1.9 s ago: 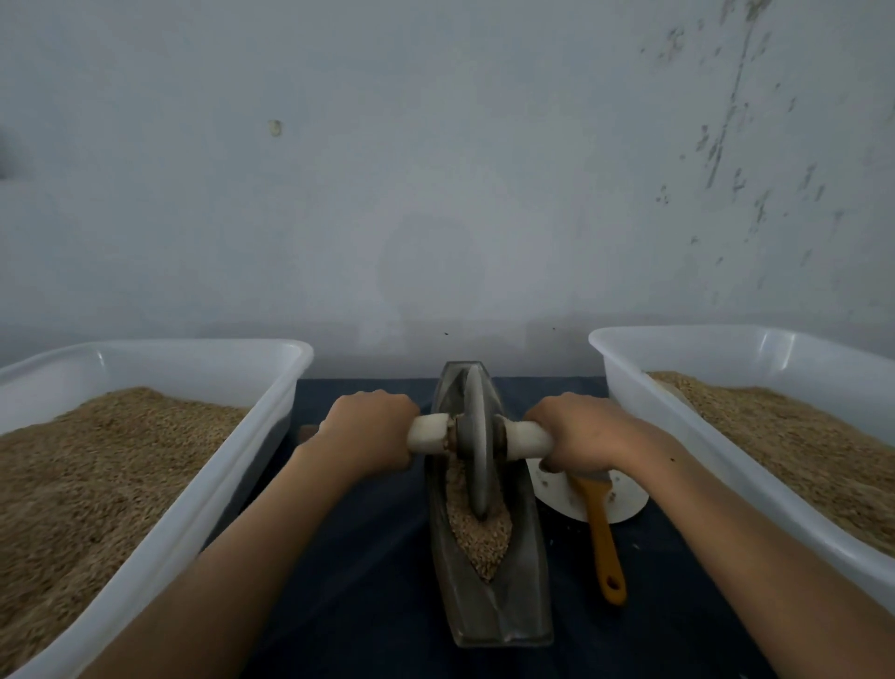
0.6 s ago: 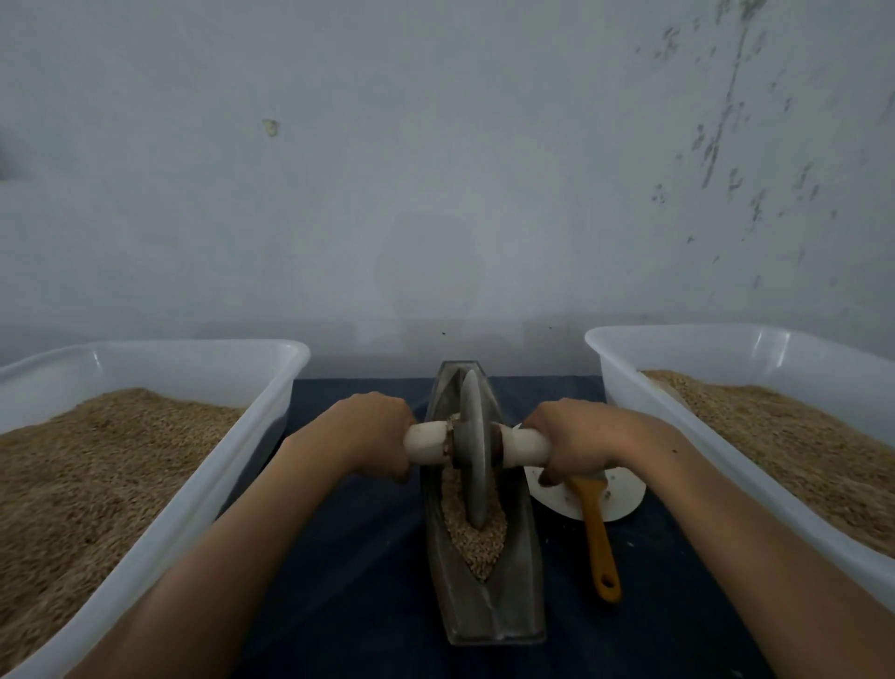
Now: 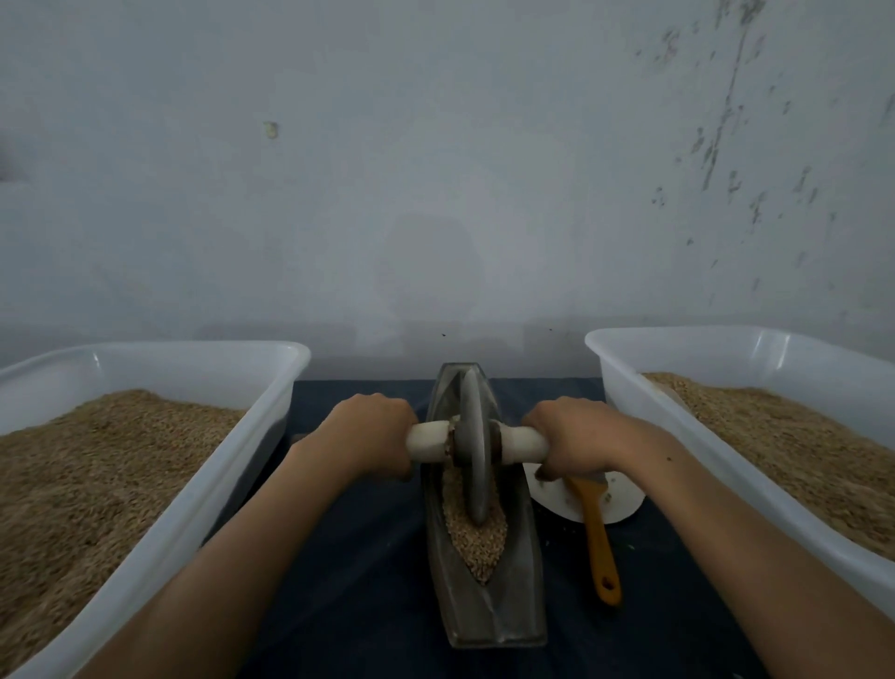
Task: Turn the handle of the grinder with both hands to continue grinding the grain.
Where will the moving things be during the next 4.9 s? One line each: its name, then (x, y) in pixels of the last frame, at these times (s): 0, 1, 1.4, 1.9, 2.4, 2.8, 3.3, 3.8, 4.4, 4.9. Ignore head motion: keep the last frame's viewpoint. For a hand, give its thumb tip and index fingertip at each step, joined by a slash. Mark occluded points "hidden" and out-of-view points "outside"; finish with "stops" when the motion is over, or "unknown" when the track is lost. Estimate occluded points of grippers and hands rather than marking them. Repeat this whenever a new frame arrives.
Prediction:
left hand: (410, 463)/(413, 432) (415, 447)/(408, 422) (413, 456)/(408, 430) (417, 431)/(410, 413) (413, 450)/(410, 423) (411, 446)/(407, 421) (414, 424)/(411, 409) (415, 458)/(408, 429) (412, 466)/(408, 432) (411, 441)/(408, 417)
right hand: (534, 474)/(519, 445) (528, 445)/(515, 431) (534, 470)/(519, 444) (521, 428)/(512, 418) (536, 458)/(517, 440) (531, 455)/(516, 436) (526, 432)/(514, 422) (534, 464)/(516, 440) (536, 476)/(516, 446) (526, 441)/(509, 427)

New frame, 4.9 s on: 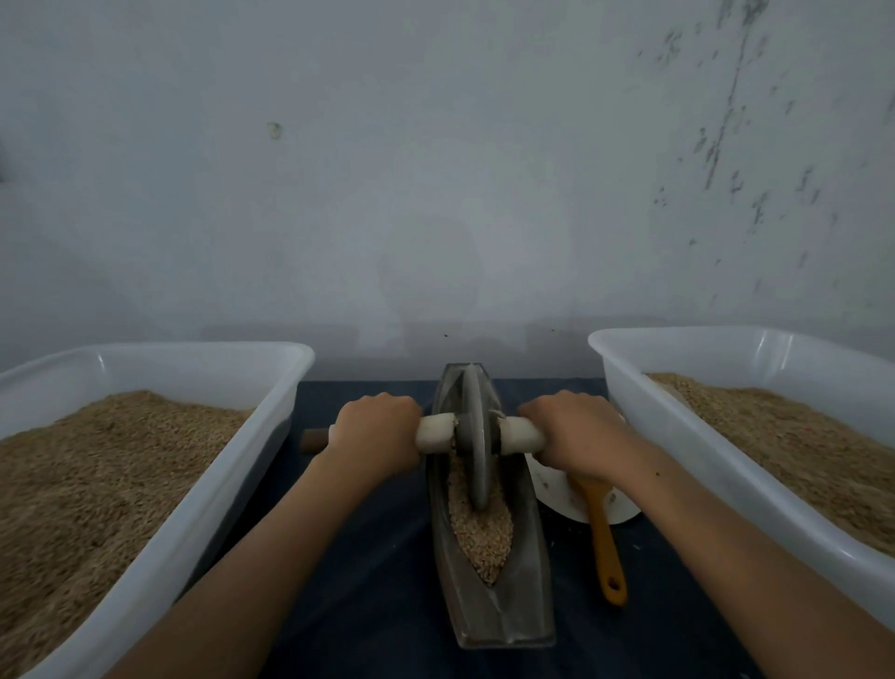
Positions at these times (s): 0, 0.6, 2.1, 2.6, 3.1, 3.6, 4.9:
left hand: (416, 442)/(413, 418) (416, 424)/(413, 409) (418, 434)/(416, 413) (414, 437)/(415, 418) (415, 469)/(414, 434) (414, 451)/(413, 426) (417, 430)/(414, 414)
right hand: (531, 441)/(514, 428) (529, 427)/(516, 420) (535, 440)/(520, 430) (539, 439)/(520, 429) (547, 477)/(523, 446) (541, 459)/(521, 435) (530, 433)/(517, 423)

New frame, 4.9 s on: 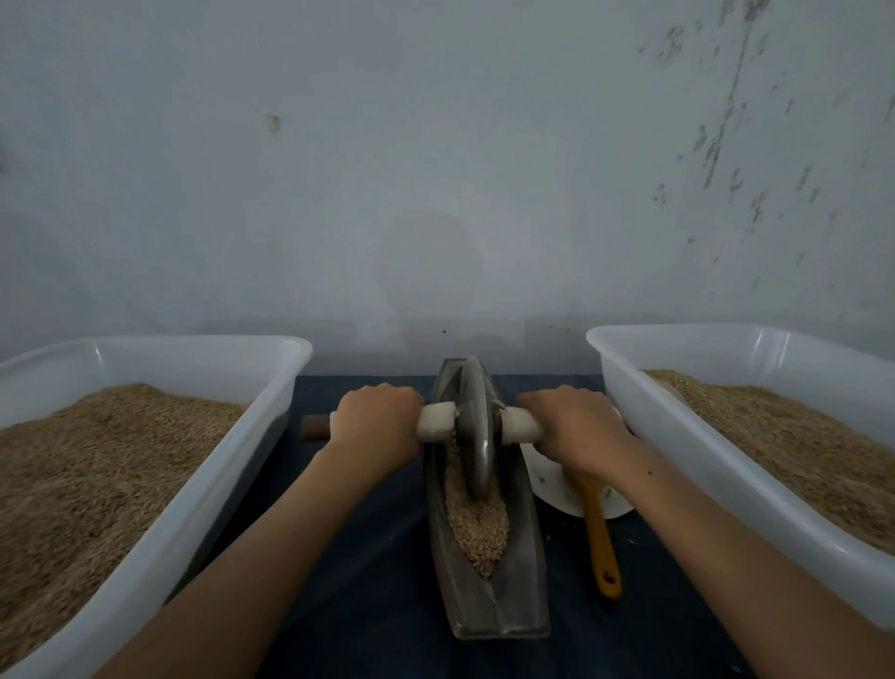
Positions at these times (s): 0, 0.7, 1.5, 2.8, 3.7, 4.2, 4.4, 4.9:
left hand: (415, 424)/(411, 408) (419, 432)/(414, 411) (416, 442)/(411, 417) (416, 429)/(411, 412) (415, 448)/(411, 423) (417, 424)/(410, 401) (413, 452)/(411, 421) (417, 419)/(417, 402)
right hand: (527, 427)/(514, 418) (530, 435)/(515, 421) (531, 439)/(518, 424) (525, 423)/(513, 412) (537, 455)/(521, 436) (524, 420)/(514, 413) (537, 451)/(518, 433) (528, 425)/(514, 417)

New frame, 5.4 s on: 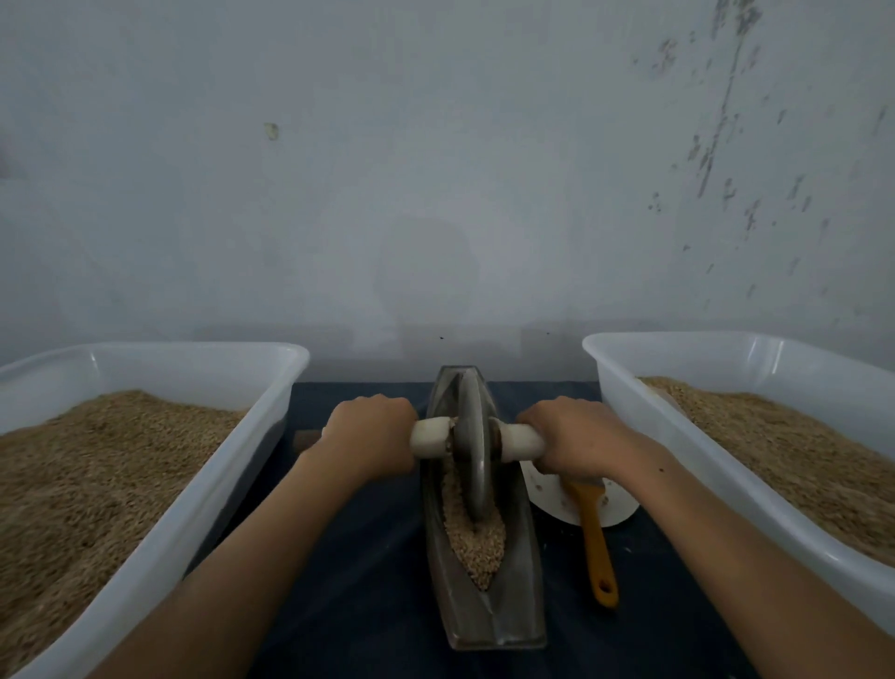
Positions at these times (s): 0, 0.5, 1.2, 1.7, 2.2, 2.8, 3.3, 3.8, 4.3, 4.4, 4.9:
left hand: (410, 452)/(406, 428) (408, 478)/(402, 442) (410, 470)/(406, 439) (411, 444)/(409, 422) (411, 436)/(407, 417) (406, 465)/(403, 434) (407, 470)/(405, 441) (412, 425)/(410, 408) (407, 456)/(404, 428) (408, 434)/(405, 415) (407, 470)/(400, 434)
right hand: (532, 456)/(518, 442) (543, 483)/(520, 456) (539, 477)/(518, 451) (525, 447)/(518, 438) (527, 441)/(518, 435) (539, 475)/(522, 454) (541, 479)/(524, 455) (523, 436)/(518, 428) (533, 461)/(518, 443) (524, 430)/(515, 423) (542, 480)/(523, 458)

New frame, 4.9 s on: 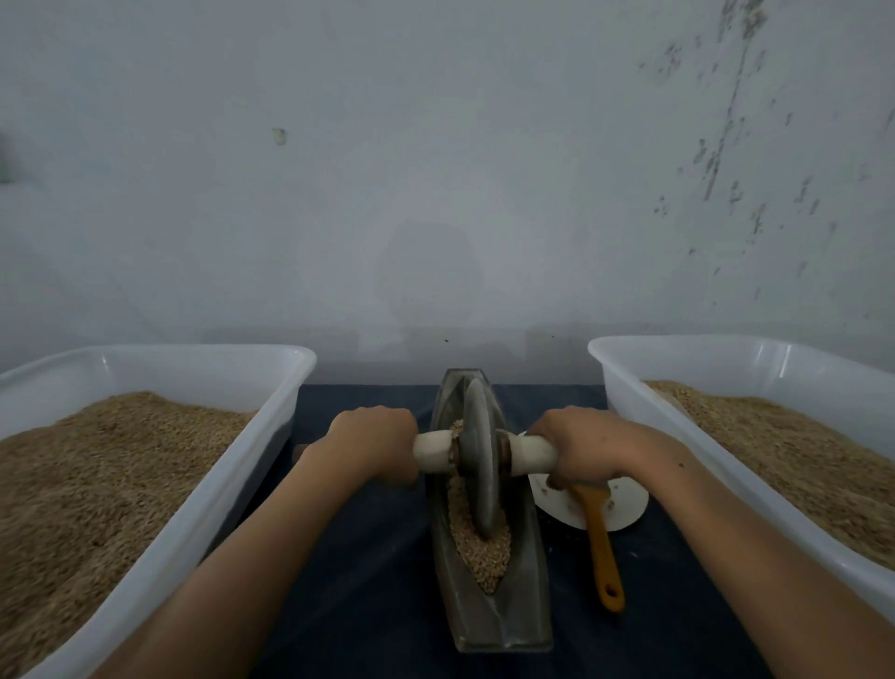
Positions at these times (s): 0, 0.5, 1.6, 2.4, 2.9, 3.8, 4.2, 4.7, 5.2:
metal grinding wheel with white-wrapped axle handles: (481, 452) (481, 448) (475, 433) (472, 432) (477, 449) (476, 439) (481, 452) (477, 435) (477, 442)
left hand: (413, 473)/(405, 437) (413, 468)/(409, 436) (415, 438)/(412, 418) (418, 436)/(415, 417) (413, 474)/(412, 446) (422, 446)/(422, 423) (416, 473)/(416, 442) (422, 436)/(415, 416) (413, 454)/(412, 428)
right hand: (547, 484)/(528, 461) (544, 472)/(522, 449) (528, 437)/(523, 432) (525, 430)/(519, 422) (543, 477)/(523, 448) (530, 452)/(514, 435) (545, 482)/(520, 453) (526, 438)/(518, 431) (536, 456)/(521, 441)

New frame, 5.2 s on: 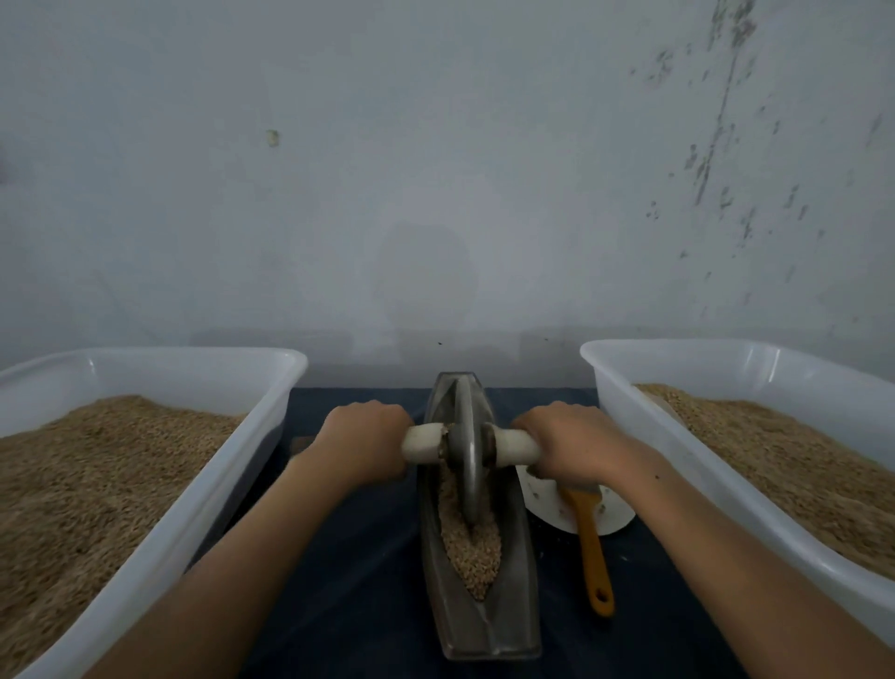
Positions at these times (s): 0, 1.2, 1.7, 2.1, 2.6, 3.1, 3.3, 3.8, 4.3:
left hand: (404, 458)/(404, 431) (397, 489)/(390, 458) (400, 450)/(396, 427) (398, 474)/(391, 440) (399, 490)/(390, 456) (400, 455)/(394, 429) (398, 487)/(394, 453) (402, 445)/(400, 421) (404, 456)/(400, 429)
right hand: (528, 460)/(513, 445) (540, 491)/(522, 462) (527, 449)/(515, 437) (538, 479)/(521, 458) (540, 489)/(521, 458) (524, 441)/(513, 434) (542, 487)/(524, 463) (527, 447)/(514, 437) (532, 461)/(516, 446)

